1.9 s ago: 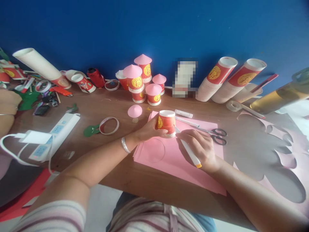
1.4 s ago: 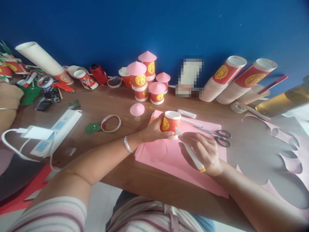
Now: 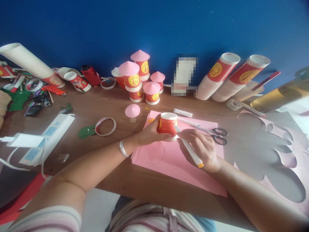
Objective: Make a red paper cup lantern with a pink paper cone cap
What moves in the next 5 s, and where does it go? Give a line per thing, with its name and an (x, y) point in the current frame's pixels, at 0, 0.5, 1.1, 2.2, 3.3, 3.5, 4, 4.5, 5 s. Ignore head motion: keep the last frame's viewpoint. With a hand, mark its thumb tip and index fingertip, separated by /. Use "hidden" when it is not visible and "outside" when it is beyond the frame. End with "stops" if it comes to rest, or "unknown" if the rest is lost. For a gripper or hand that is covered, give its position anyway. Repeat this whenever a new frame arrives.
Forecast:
white marker with orange end: (190, 150) (191, 148) (187, 150) (188, 151) (188, 153) (191, 150) (189, 151) (186, 154) (190, 152)
right hand: (182, 139)/(177, 136) (185, 138)/(178, 132) (181, 142)/(174, 137) (181, 141)/(175, 138) (180, 142)/(176, 140) (182, 140)/(177, 136) (182, 141)/(176, 137) (178, 144)/(173, 141) (183, 141)/(176, 137)

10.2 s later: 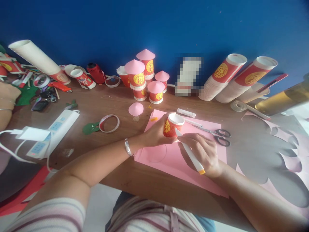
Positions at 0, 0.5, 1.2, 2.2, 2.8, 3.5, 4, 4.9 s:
red paper cup with gold emblem: (174, 126) (174, 126) (176, 127) (169, 122) stops
white marker with orange end: (190, 153) (187, 155) (187, 169) (195, 149) (193, 149) (190, 150) (192, 151) (189, 151)
left hand: (180, 141)/(179, 118) (180, 142)/(178, 117) (166, 124)/(176, 111) (176, 134)/(175, 121) (177, 136)/(175, 120) stops
right hand: (182, 143)/(177, 139) (180, 145)/(174, 141) (176, 156)/(173, 156) (185, 140)/(182, 136) (186, 140)/(179, 135) (187, 143)/(178, 136) stops

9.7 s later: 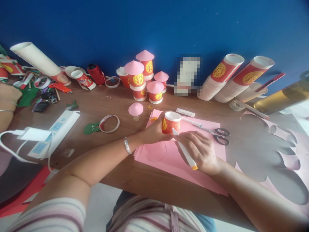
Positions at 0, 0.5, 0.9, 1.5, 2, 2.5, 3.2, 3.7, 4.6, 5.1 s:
red paper cup with gold emblem: (171, 124) (171, 124) (172, 125) (171, 124) (172, 124) (172, 125) (171, 124) (168, 121) (166, 118) (170, 121)
white marker with orange end: (185, 151) (186, 153) (184, 150) (184, 153) (184, 152) (183, 153) (185, 161) (180, 158) (185, 148) (189, 143)
left hand: (178, 138)/(172, 118) (177, 136)/(172, 118) (178, 138)/(174, 121) (174, 136)/(173, 118) (178, 139)/(175, 119) (180, 140)/(175, 118) (178, 139)/(173, 116) (176, 133)/(171, 118) stops
right hand: (184, 144)/(174, 139) (181, 144)/(174, 141) (182, 144)/(174, 136) (183, 147)/(172, 141) (183, 145)/(173, 137) (182, 146)/(173, 140) (179, 149)/(172, 147) (176, 148)/(170, 146) (181, 141)/(175, 138) (183, 137)/(176, 130)

